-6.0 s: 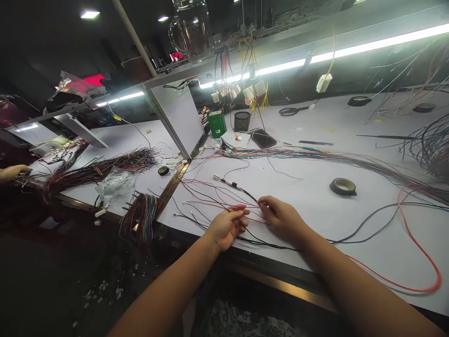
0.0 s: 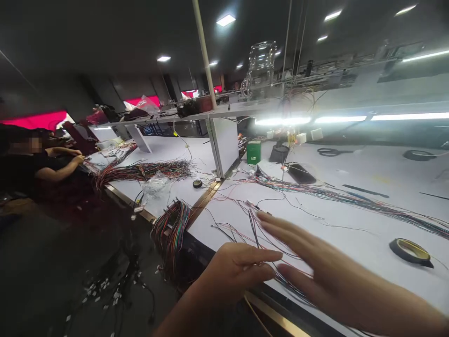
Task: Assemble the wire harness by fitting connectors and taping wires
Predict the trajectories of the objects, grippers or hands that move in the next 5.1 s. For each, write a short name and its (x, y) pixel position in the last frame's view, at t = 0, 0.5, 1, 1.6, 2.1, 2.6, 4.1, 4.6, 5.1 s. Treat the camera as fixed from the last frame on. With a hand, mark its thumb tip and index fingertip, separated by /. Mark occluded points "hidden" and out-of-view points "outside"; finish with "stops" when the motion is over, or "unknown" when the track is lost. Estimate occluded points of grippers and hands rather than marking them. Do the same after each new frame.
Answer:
white connector with yellow wire: hidden (250, 236) (260, 223) (271, 229) (263, 224) (257, 223) (237, 213) (161, 145) (187, 174)
red and black wire harness: (274, 262) (285, 245) (291, 247) (296, 249) (297, 247) (294, 249) (253, 248) (229, 209) (242, 207)
left hand: (271, 269)/(279, 257) (250, 226)/(248, 213) (261, 227)/(258, 219) (274, 236)/(265, 224) (263, 229)/(256, 220) (256, 224)/(254, 218) (239, 217)/(234, 207) (163, 144)/(162, 141) (185, 176)/(185, 171)

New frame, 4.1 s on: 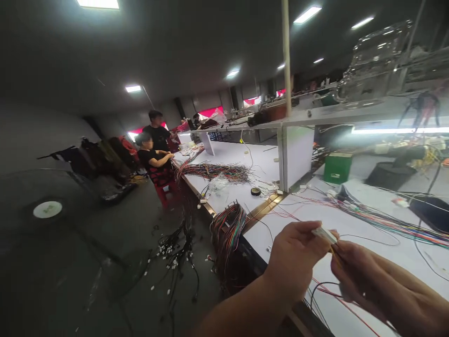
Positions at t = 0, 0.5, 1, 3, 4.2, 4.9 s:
black tape roll: hidden hidden hidden outside (381, 234) (330, 180)
white connector with yellow wire: (324, 235) (248, 151) (265, 179) (282, 179) (289, 179) (293, 183)
red and black wire harness: (351, 286) (327, 229) (342, 233) outside (378, 243) (416, 269)
left hand: (329, 241)/(319, 226) (253, 150)/(248, 147) (264, 181)/(262, 175) (299, 189)/(291, 193) (301, 197)/(303, 191) (315, 194)/(313, 192)

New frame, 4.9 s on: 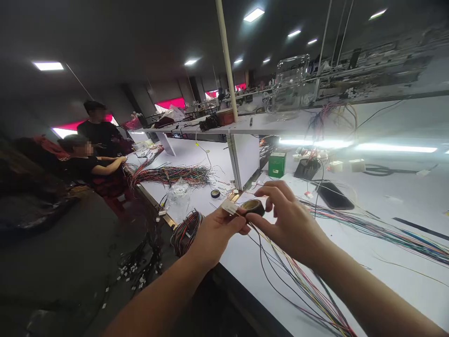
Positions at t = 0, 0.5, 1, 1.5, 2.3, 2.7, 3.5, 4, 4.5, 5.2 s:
black tape roll: (252, 208) (238, 216) (258, 214) (246, 229) (263, 254) (279, 253) (296, 226) (293, 264) (310, 267) (324, 237)
white connector with yellow wire: (229, 207) (222, 199) (217, 197) (232, 183) (235, 180) (238, 171) (244, 179) (236, 156) (252, 154) (242, 182)
red and black wire harness: (302, 279) (297, 284) (283, 271) (303, 300) (325, 313) outside (313, 289) outside outside (337, 316)
left hand: (244, 218)/(245, 214) (234, 209)/(236, 207) (227, 203)/(231, 204) (238, 192)/(240, 188) (259, 212)/(267, 211) (264, 199)/(265, 197) (274, 211)/(278, 213) (284, 218)/(292, 221) (301, 204)/(293, 211) (292, 221)/(296, 221)
right hand: (252, 215)/(255, 201) (251, 220)/(247, 209) (258, 216)/(253, 208) (257, 232)/(241, 215) (269, 261)/(272, 265) (296, 255)/(278, 234) (291, 227)/(293, 219) (301, 279)/(301, 280) (322, 271)/(307, 241) (320, 240)/(319, 233)

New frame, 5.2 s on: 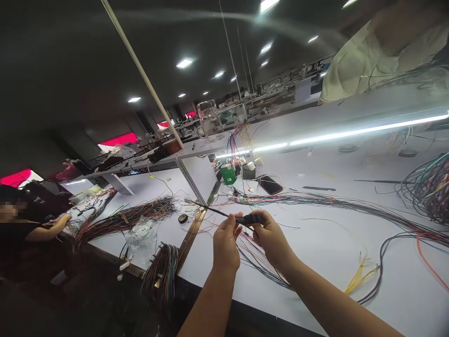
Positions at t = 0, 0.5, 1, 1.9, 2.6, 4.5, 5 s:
black tape roll: (254, 219) (249, 258) (250, 247) (261, 258) (269, 233) (264, 243) (266, 240)
white connector with yellow wire: (189, 200) (171, 183) (183, 174) (180, 166) (176, 226) hidden hidden
red and black wire harness: (272, 271) (289, 282) (281, 280) (301, 276) (279, 262) (260, 251) (302, 267)
left hand: (232, 216)/(237, 215) (232, 220)/(238, 217) (230, 211)/(234, 211) (240, 220)/(245, 219) (228, 221)/(234, 221) (234, 225)/(237, 224) unknown
right hand: (251, 222)/(252, 218) (257, 262)/(257, 262) (255, 250)/(246, 247) (270, 267)/(264, 263) (267, 235)/(261, 229) (272, 252)/(262, 240) (268, 251)/(263, 240)

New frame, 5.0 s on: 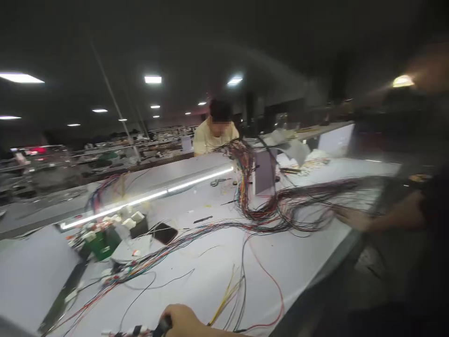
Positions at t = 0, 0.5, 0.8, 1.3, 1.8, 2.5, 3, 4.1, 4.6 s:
black tape roll: (162, 327) outside outside (167, 326) outside (178, 333) hidden (235, 245) hidden
red and black wire harness: (203, 328) outside outside outside outside outside outside outside outside
right hand: outside/(159, 331) outside/(162, 315) outside (182, 329)/(175, 321) (181, 333)/(163, 332) (197, 328)/(181, 320) outside outside outside

